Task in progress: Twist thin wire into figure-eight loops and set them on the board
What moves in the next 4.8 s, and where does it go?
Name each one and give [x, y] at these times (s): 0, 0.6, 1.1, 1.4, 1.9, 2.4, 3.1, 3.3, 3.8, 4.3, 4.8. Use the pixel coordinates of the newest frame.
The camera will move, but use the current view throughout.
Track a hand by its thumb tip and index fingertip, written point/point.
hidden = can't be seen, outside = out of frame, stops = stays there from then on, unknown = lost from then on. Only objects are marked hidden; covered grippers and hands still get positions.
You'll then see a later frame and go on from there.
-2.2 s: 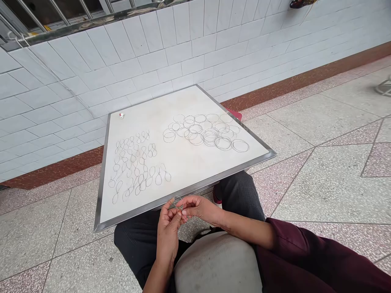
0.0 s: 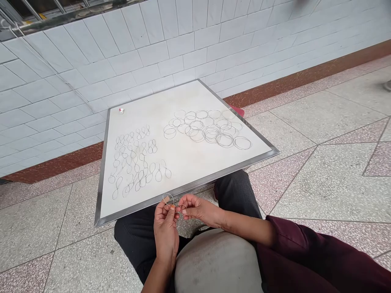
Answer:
thin wire loop: [172, 204] [176, 206] [180, 205] [182, 207] [184, 208] [185, 207] [185, 212] [186, 215] [187, 215] [180, 204] [179, 207]
left hand: [174, 206]/[167, 199] [174, 206]/[168, 200] [179, 208]/[174, 200] [184, 208]/[177, 199] [188, 210]/[181, 199] [189, 211]/[183, 200] [188, 215]/[183, 202] [189, 217]/[184, 202] [189, 216]/[180, 200] [182, 207]/[170, 197] [180, 206]/[170, 198]
right hand: [181, 213]/[181, 207] [182, 213]/[183, 210] [184, 206]/[187, 210] [188, 203]/[178, 203] [191, 205]/[184, 206] [190, 203]/[184, 208] [188, 208]/[179, 211] [188, 210]/[178, 211] [188, 208]/[178, 207] [184, 217]/[185, 207] [184, 216]/[183, 209]

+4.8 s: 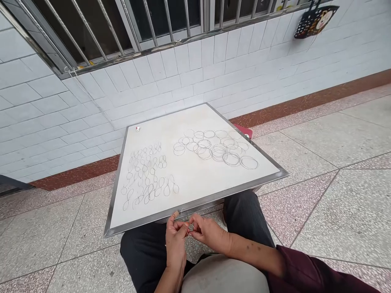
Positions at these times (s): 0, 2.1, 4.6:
thin wire loop: [186, 223] [180, 180] [180, 184]
right hand: [190, 234]/[190, 226] [179, 174]/[179, 175] [184, 184]/[182, 180]

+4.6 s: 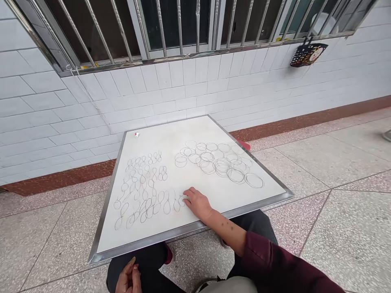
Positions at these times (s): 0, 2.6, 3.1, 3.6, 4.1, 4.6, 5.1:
thin wire loop: [180, 162] [180, 162] [180, 162] [193, 160] [195, 180] [189, 219] [191, 241]
right hand: [185, 200]/[184, 195] [202, 180]/[196, 178] unknown

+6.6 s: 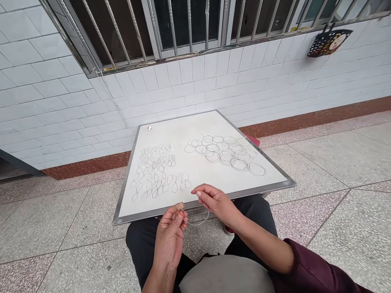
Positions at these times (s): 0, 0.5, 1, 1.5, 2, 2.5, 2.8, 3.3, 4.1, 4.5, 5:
thin wire loop: [196, 212] [198, 209] [198, 208] [199, 211] [197, 207] [190, 209] [187, 207] [186, 213] [190, 215] [191, 214] [188, 211]
left hand: [184, 212]/[181, 205] [184, 211]/[183, 205] [188, 211]/[185, 204] [188, 212]/[184, 203] [188, 210]/[182, 200] [180, 208]/[172, 198] [181, 209]/[171, 199] [186, 211]/[175, 200] [194, 215]/[187, 205] [195, 216]/[189, 206] [192, 216]/[185, 205]
right hand: [197, 192]/[192, 195] [197, 196]/[193, 196] [197, 198]/[191, 197] [197, 198]/[191, 198] [195, 197]/[191, 196] [203, 203]/[196, 210] [198, 212]/[191, 211] [189, 218]/[179, 210] [192, 220]/[190, 215] stops

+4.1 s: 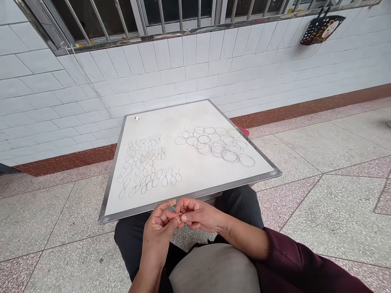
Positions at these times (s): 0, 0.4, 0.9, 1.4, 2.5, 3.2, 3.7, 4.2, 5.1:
thin wire loop: [178, 214] [179, 214] [176, 211] [175, 208] [176, 210] [177, 210] [176, 209] [171, 206] [167, 208]
left hand: [183, 214]/[175, 203] [184, 216]/[178, 203] [181, 215]/[174, 203] [180, 214]/[171, 200] [181, 213]/[173, 201] [183, 217]/[171, 198] [184, 213]/[169, 197] [175, 210]/[162, 200] [172, 209]/[159, 199]
right hand: [181, 220]/[179, 213] [183, 220]/[182, 214] [181, 220]/[179, 214] [176, 220]/[178, 213] [179, 219]/[181, 213] [177, 215]/[177, 212] [179, 209]/[184, 211] [174, 223]/[179, 210] [175, 221]/[175, 219]

